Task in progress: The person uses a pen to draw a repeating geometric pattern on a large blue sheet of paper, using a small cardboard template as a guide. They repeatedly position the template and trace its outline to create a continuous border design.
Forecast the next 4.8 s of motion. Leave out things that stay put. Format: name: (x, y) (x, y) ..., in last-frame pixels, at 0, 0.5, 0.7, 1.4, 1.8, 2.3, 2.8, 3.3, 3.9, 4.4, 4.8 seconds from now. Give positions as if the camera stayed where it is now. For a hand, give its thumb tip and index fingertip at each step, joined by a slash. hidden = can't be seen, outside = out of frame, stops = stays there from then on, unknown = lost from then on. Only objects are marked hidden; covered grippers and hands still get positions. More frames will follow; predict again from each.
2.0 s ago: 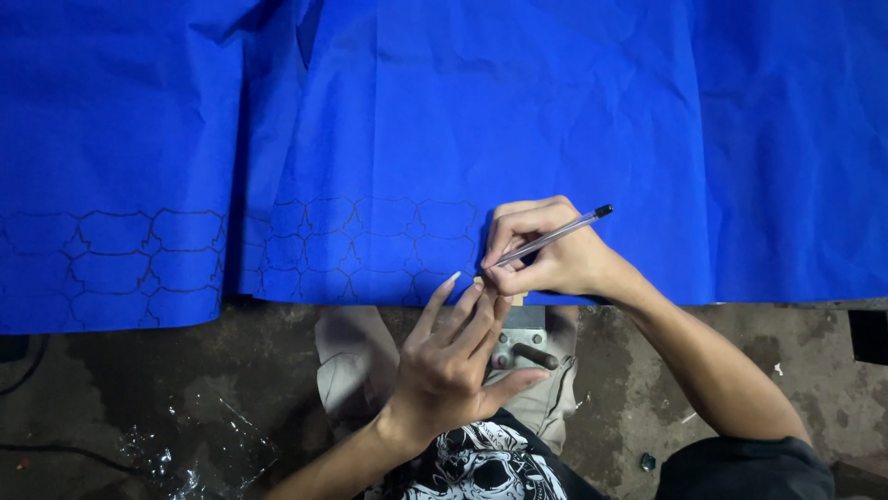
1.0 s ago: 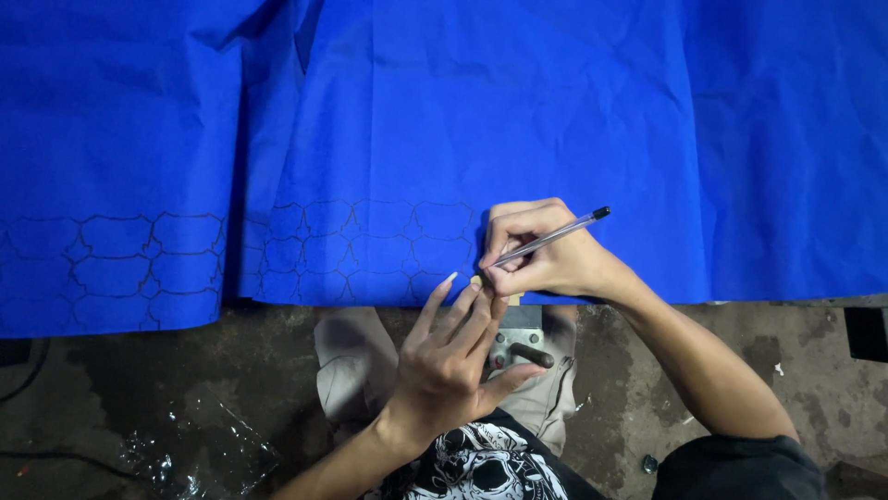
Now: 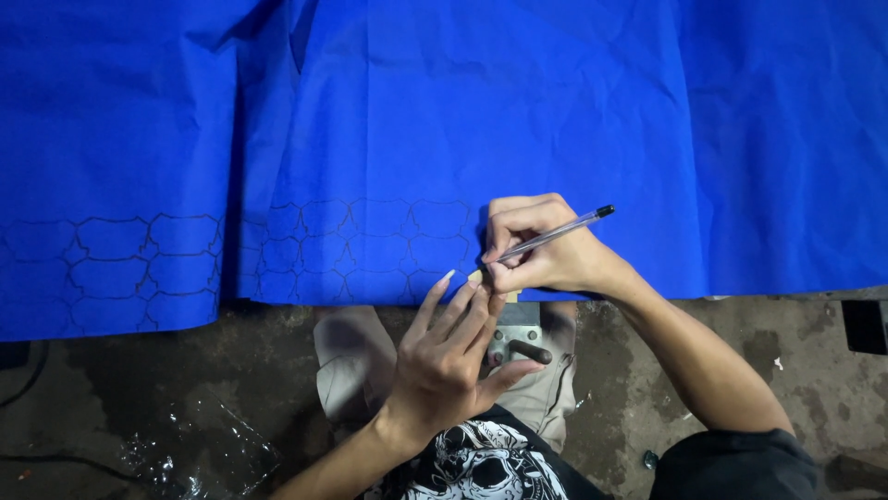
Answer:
clear ballpoint pen with black end: (549, 236) (551, 233) (559, 236) (559, 239) (555, 234) (555, 237) (558, 237) (574, 230) (579, 229) (558, 236) (572, 234)
right hand: (490, 264)/(503, 266) (493, 261)/(502, 264) (497, 262)/(502, 263) (495, 265)/(517, 270) (495, 265)/(505, 268) (490, 266)/(503, 271) (493, 268)/(525, 272) (512, 269)/(535, 268) (517, 270)/(545, 268) (494, 272)/(512, 270) (513, 268)/(540, 270)

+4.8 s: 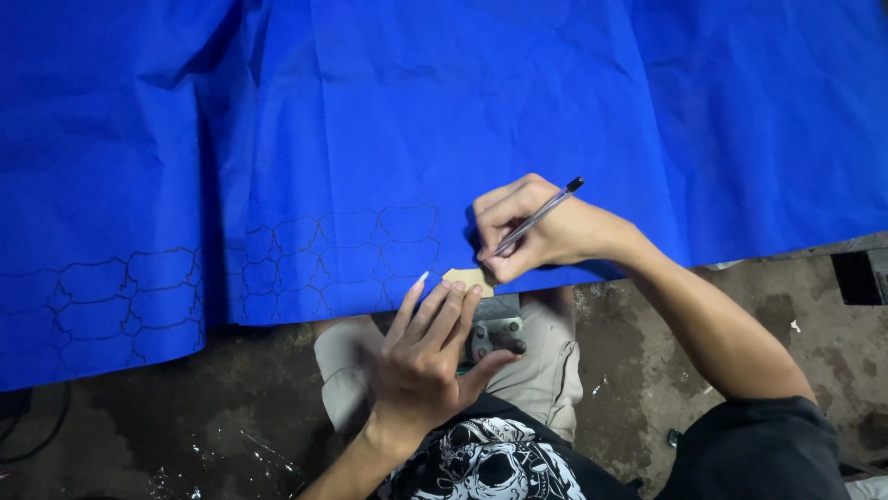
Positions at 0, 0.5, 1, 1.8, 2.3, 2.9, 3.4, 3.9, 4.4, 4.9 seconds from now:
clear ballpoint pen with black end: (531, 221) (543, 221) (556, 220) (578, 188) (563, 186) (565, 179) (530, 219) (565, 218) (567, 228) (561, 236)
small tan cardboard template: (469, 282) (470, 282) (472, 280) (427, 229) (433, 222) (435, 217) (459, 243) (459, 236) (471, 233) (472, 233)
left hand: (521, 352)/(478, 291) (519, 354)/(479, 288) (519, 353)/(479, 290) (438, 262)/(425, 229) (429, 238)/(433, 217) (426, 234)/(434, 209) (443, 256)/(457, 234) (444, 254)/(458, 241) (453, 253)/(458, 243) (455, 252)/(461, 244)
right hand: (480, 262)/(504, 261) (484, 263)/(509, 260) (495, 256)/(511, 257) (504, 215)/(514, 211) (496, 205)/(495, 193) (499, 187)/(496, 179) (475, 224)/(469, 206) (531, 180)/(511, 238) (502, 253)/(504, 243) (494, 257)/(510, 255)

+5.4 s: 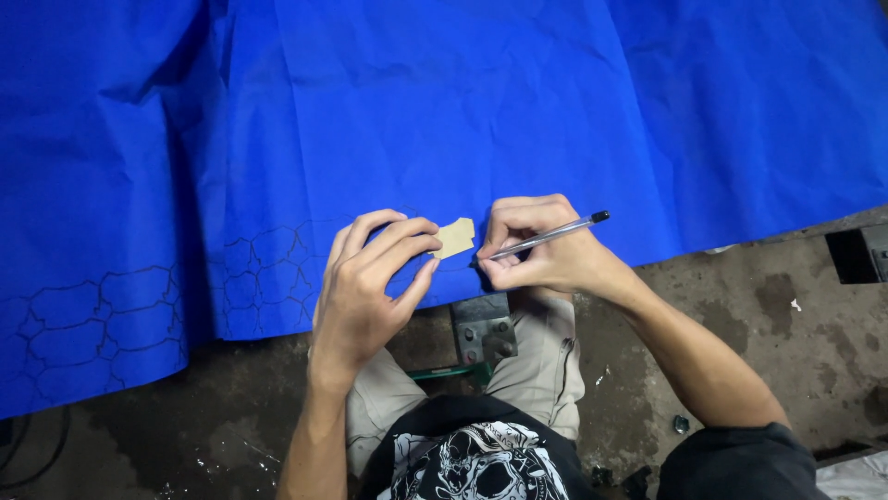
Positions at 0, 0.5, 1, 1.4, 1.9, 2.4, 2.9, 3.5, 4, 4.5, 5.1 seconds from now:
clear ballpoint pen with black end: (540, 239) (545, 240) (546, 242) (547, 243) (548, 235) (555, 230) (567, 220) (558, 220) (529, 231) (525, 235) (523, 235)
right hand: (469, 261)/(498, 262) (471, 262)/(506, 265) (473, 263)/(508, 266) (470, 263)/(507, 265) (476, 260)/(499, 259) (483, 259)/(501, 257) (494, 250)/(505, 240) (489, 232)/(493, 234) (475, 249)/(470, 228) (471, 247)/(465, 229) (467, 253)/(462, 232)

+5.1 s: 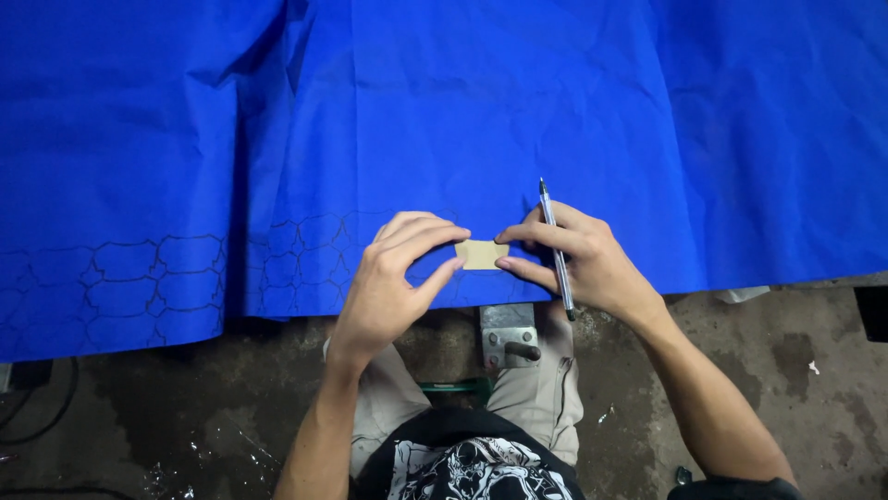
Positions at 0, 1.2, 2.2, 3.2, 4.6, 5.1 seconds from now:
left hand: (463, 259)/(471, 237) (464, 270)/(462, 245) (464, 269)/(458, 245) (430, 233)/(451, 231) (434, 263)/(484, 267) (429, 265)/(487, 268)

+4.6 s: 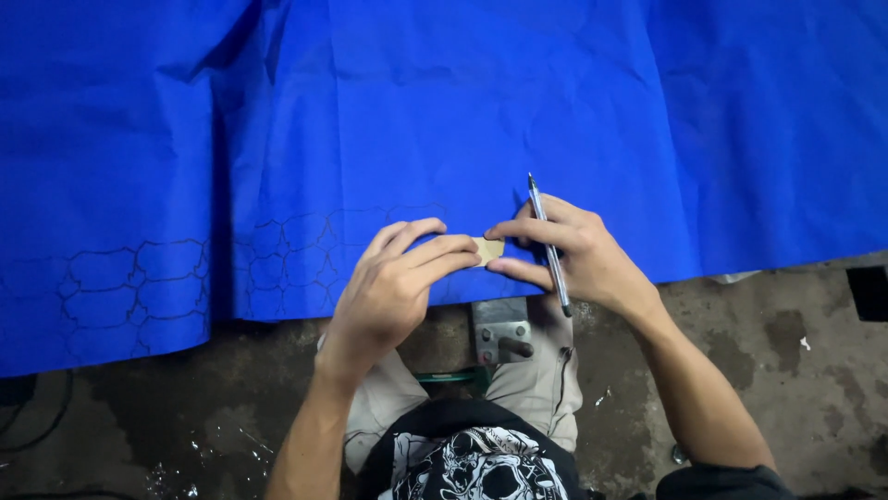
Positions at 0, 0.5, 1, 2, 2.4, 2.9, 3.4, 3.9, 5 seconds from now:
clear ballpoint pen with black end: (548, 244) (556, 240) (584, 226) (570, 247) (571, 249) (573, 252) stops
left hand: (420, 259)/(471, 261) (415, 261)/(474, 262) (419, 266)/(476, 264) (443, 258)/(494, 255) stops
right hand: (493, 260)/(493, 237) (498, 252)/(500, 235) (547, 202)/(512, 194) (504, 260)/(513, 258) (504, 257)/(519, 261) stops

